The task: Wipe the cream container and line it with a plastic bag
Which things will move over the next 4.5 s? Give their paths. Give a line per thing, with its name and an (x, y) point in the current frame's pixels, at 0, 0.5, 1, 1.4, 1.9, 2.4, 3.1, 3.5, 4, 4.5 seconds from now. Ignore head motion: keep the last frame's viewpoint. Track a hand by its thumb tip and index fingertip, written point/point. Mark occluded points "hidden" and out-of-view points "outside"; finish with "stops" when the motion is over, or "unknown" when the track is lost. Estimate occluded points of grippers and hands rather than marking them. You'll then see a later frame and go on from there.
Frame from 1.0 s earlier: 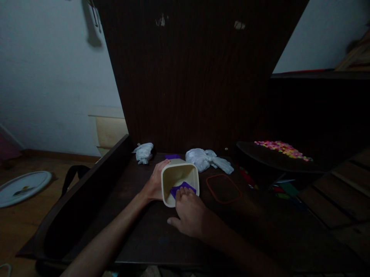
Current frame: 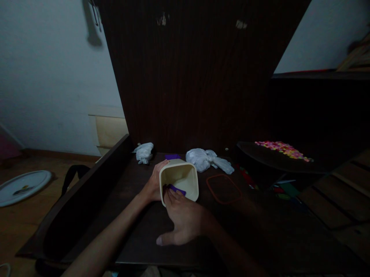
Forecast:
purple wiping cloth: (176, 190) (187, 190) (181, 180) (181, 183) (177, 191) (186, 189) (178, 187) (180, 196) (183, 184) (176, 194)
right hand: (157, 248)/(161, 192) (165, 234)/(180, 194) (163, 227)/(169, 195) (158, 228)/(168, 197) (163, 254)/(162, 194) (176, 236)/(175, 192) (155, 225)/(160, 196) (165, 251)/(168, 200) (165, 230)/(173, 193) (168, 232)/(178, 205)

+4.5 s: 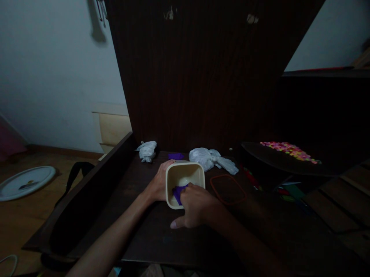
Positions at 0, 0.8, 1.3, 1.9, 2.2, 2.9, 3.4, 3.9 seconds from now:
purple wiping cloth: (180, 193) (174, 194) (175, 193) (175, 191) (174, 200) (188, 196) (191, 196) (194, 187)
right hand: (172, 231)/(182, 204) (154, 232)/(165, 193) (159, 229)/(164, 205) (152, 234)/(164, 187) (160, 250)/(167, 197) (170, 227)/(177, 195) (177, 226)/(178, 197) (184, 226)/(184, 192)

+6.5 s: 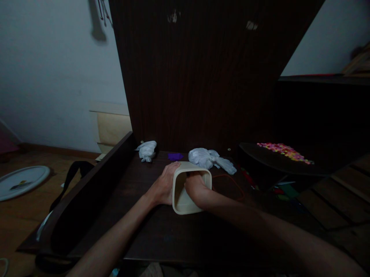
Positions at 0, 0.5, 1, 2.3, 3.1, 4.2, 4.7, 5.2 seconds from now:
cream plastic container: (191, 189) (192, 190) (191, 191) (184, 184) (193, 193) (188, 189) stops
purple wiping cloth: hidden hidden hidden (169, 199) (193, 193) (189, 202) (190, 186) (184, 189)
left hand: (185, 202)/(183, 167) (184, 201)/(184, 169) (184, 201)/(182, 169) (179, 192)/(174, 166) (185, 204)/(183, 170) (182, 202)/(178, 168) (184, 201)/(180, 169) (181, 197)/(178, 168)

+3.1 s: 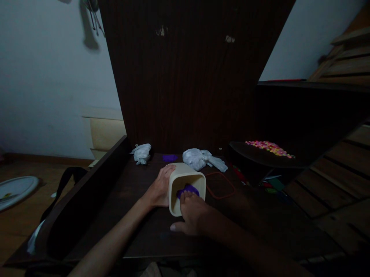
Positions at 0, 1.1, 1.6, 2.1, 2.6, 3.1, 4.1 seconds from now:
cream plastic container: (186, 190) (182, 187) (182, 187) (181, 187) (180, 186) (180, 184) (180, 178)
purple wiping cloth: (187, 191) (182, 199) (184, 185) (179, 188) (181, 197) (186, 190) (168, 190)
left hand: (180, 202)/(177, 169) (177, 200)/(172, 167) (178, 199)/(174, 168) (176, 196)/(172, 168) (176, 198)/(171, 167) (177, 199)/(171, 165) (174, 189)/(166, 165)
right hand: (172, 229)/(180, 200) (176, 251)/(172, 205) (166, 233)/(173, 201) (164, 224)/(164, 200) (176, 237)/(168, 205) (184, 201)/(178, 196) (164, 194)/(163, 183)

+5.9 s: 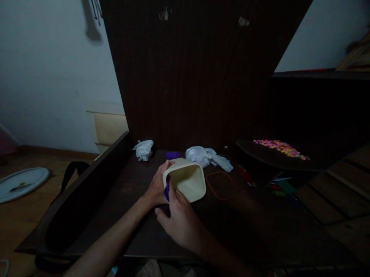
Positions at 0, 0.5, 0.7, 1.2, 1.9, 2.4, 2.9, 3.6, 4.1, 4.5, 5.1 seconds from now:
purple wiping cloth: (168, 190) (173, 193) (176, 196) (194, 191) (174, 190) (173, 193) (173, 197) (180, 185) (174, 188) (169, 190) (188, 192)
left hand: (180, 194)/(168, 162) (179, 194)/(172, 163) (179, 203)/(175, 166) (180, 203)/(178, 167) (179, 202)/(175, 166) (178, 199)/(173, 167) (177, 201)/(173, 167) (178, 205)/(176, 169) (177, 204)/(173, 167) (176, 200)/(172, 165) (177, 203)/(174, 166)
right hand: (158, 211)/(165, 181) (166, 220)/(168, 189) (175, 225)/(172, 196) (201, 199)/(185, 188) (169, 228)/(167, 195) (159, 220)/(164, 199) (168, 259)/(167, 198) (173, 232)/(174, 189) (157, 223)/(162, 196) (161, 246)/(162, 194) (175, 229)/(183, 207)

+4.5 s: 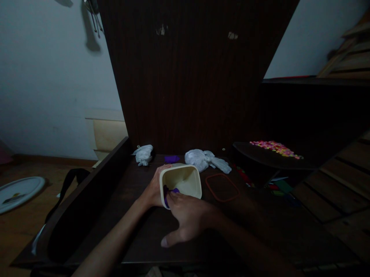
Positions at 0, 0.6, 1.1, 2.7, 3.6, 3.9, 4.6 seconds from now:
purple wiping cloth: (169, 194) (189, 195) (179, 183) (178, 183) (184, 201) (183, 187) hidden
right hand: (163, 250)/(163, 198) (177, 232)/(184, 210) (172, 231)/(169, 192) (163, 237)/(167, 197) (172, 246)/(176, 201) (167, 236)/(172, 194) (151, 220)/(152, 199)

